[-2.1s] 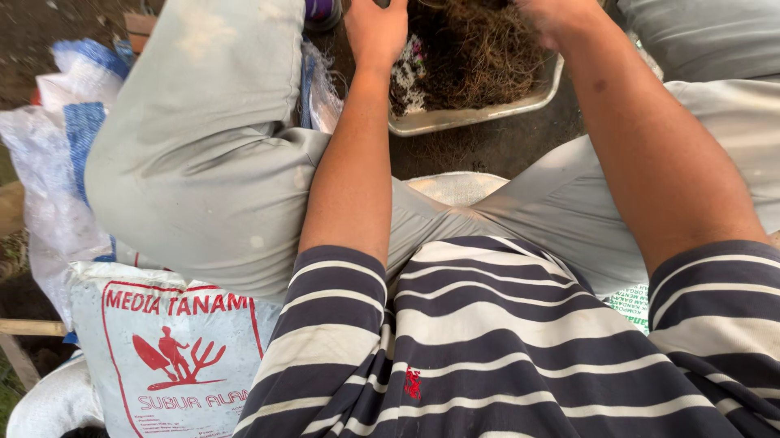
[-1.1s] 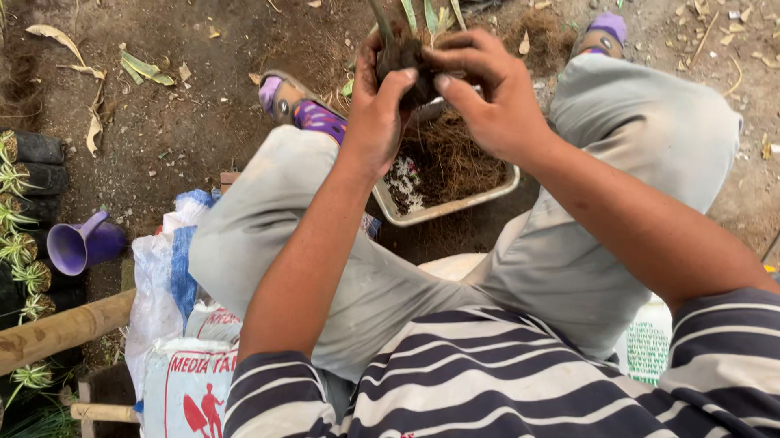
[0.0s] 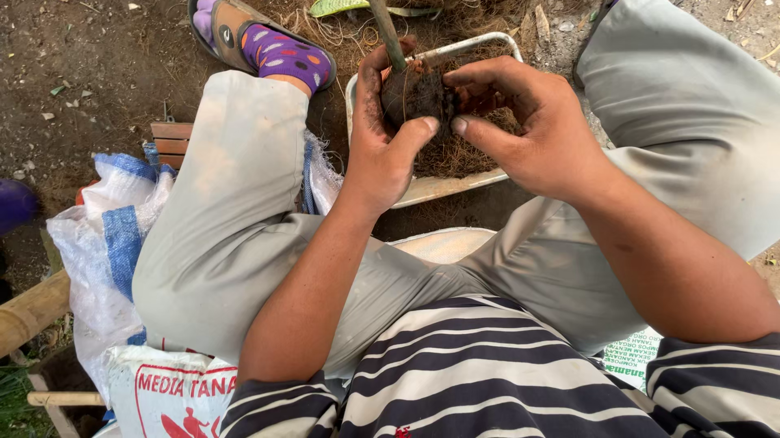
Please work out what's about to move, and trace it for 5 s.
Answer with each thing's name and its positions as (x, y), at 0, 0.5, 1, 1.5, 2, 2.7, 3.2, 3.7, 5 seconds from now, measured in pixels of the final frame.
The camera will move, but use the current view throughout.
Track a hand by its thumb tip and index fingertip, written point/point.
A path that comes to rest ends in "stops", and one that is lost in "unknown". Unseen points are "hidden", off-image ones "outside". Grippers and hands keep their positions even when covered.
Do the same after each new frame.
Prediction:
plant cutting with dark soil root ball: (413, 95) (391, 80) (409, 92) (422, 106) (419, 110) (408, 103) (409, 117) (408, 120) (534, 225)
left hand: (424, 126)/(396, 49) (399, 103)/(374, 34) (418, 116)/(407, 55) (433, 134)/(415, 65) (431, 142)/(415, 72) (409, 130)/(398, 59) (414, 127)/(415, 82) (414, 127)/(415, 89) (556, 286)/(533, 240)
right hand: (463, 129)/(455, 80) (483, 98)/(481, 58) (441, 136)/(428, 87) (447, 145)/(445, 101) (445, 142)/(452, 112) (447, 155)/(447, 93) (425, 164)/(427, 110) (422, 167)/(429, 115) (604, 181)/(538, 207)

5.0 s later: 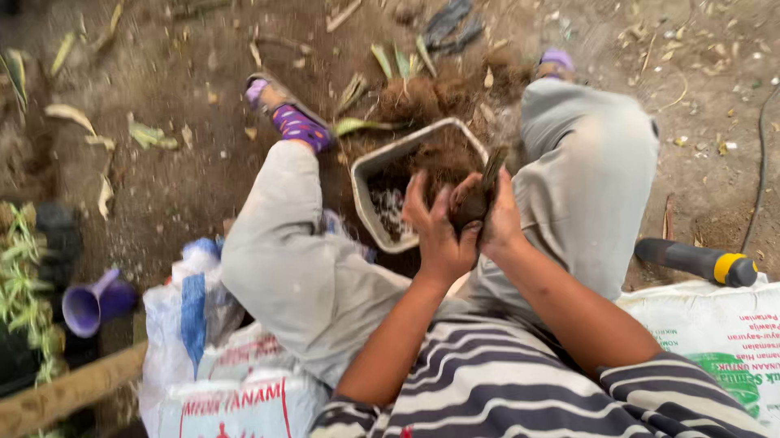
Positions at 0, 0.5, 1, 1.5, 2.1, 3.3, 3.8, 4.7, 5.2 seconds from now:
plant cutting with dark soil root ball: (470, 203) (464, 198) (466, 202) (441, 215) (447, 193) (443, 195) (436, 190) (446, 203) (432, 206)
left hand: (475, 221)/(441, 184) (459, 212)/(405, 172) (455, 220)/(411, 179) (444, 225)/(407, 197) (435, 202)/(389, 175) (425, 204)/(392, 176) (414, 197)/(384, 176) (432, 212)/(395, 183) (426, 223)/(388, 192)
right hand: (505, 162)/(466, 187) (490, 162)/(451, 189) (498, 158)/(462, 182) (450, 184)/(437, 192) (442, 171)/(442, 168) (435, 182)/(432, 169) (424, 195)/(427, 163) (438, 183)/(439, 187) (435, 186)/(428, 179)

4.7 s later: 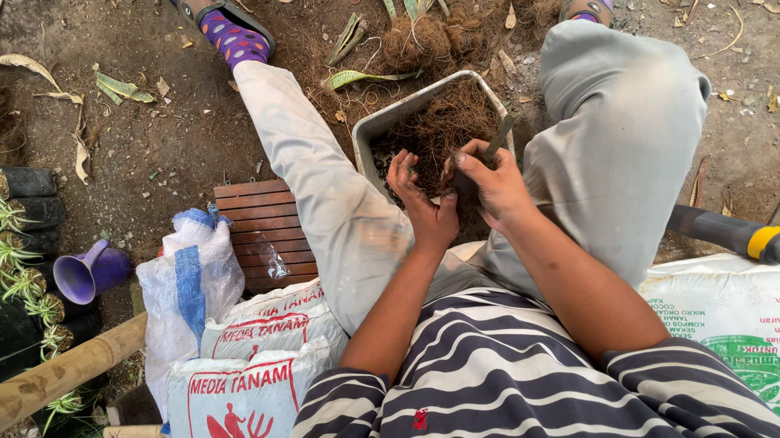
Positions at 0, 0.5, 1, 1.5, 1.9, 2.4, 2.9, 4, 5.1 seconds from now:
plant cutting with dark soil root ball: (466, 180) (451, 184) (486, 223) (486, 263) (537, 276) (561, 211) (522, 144) (474, 104) (462, 109)
left hand: (451, 192)/(407, 156) (444, 204)/(398, 165) (483, 259)/(416, 218) (487, 281)/(418, 238) (518, 287)/(447, 250) (536, 237)/(442, 188) (517, 179)/(415, 100) (476, 141)/(413, 95) (471, 139)/(401, 92)
right hand: (458, 156)/(458, 160) (455, 162)/(446, 152) (485, 193)/(480, 184) (474, 237)/(471, 216) (534, 257)/(542, 228) (575, 168)/(579, 172) (544, 103)/(517, 112) (463, 79)/(471, 70) (469, 80)/(470, 76)

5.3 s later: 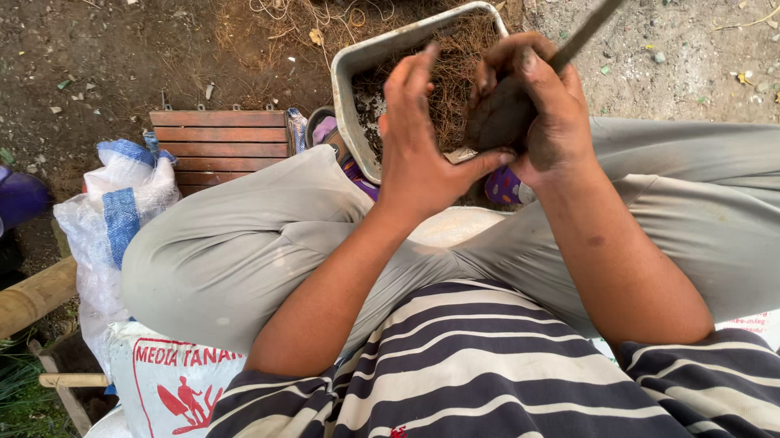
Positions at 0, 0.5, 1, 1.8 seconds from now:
plant cutting with dark soil root ball: (505, 118) (531, 130) (526, 120) (511, 90)
left hand: (506, 153)/(414, 49) (506, 168)/(433, 58) (507, 157)/(422, 73) (497, 131)/(419, 53)
right hand: (519, 53)/(498, 59) (533, 70)/(540, 93) (549, 77)/(518, 77) (498, 62)/(508, 56)

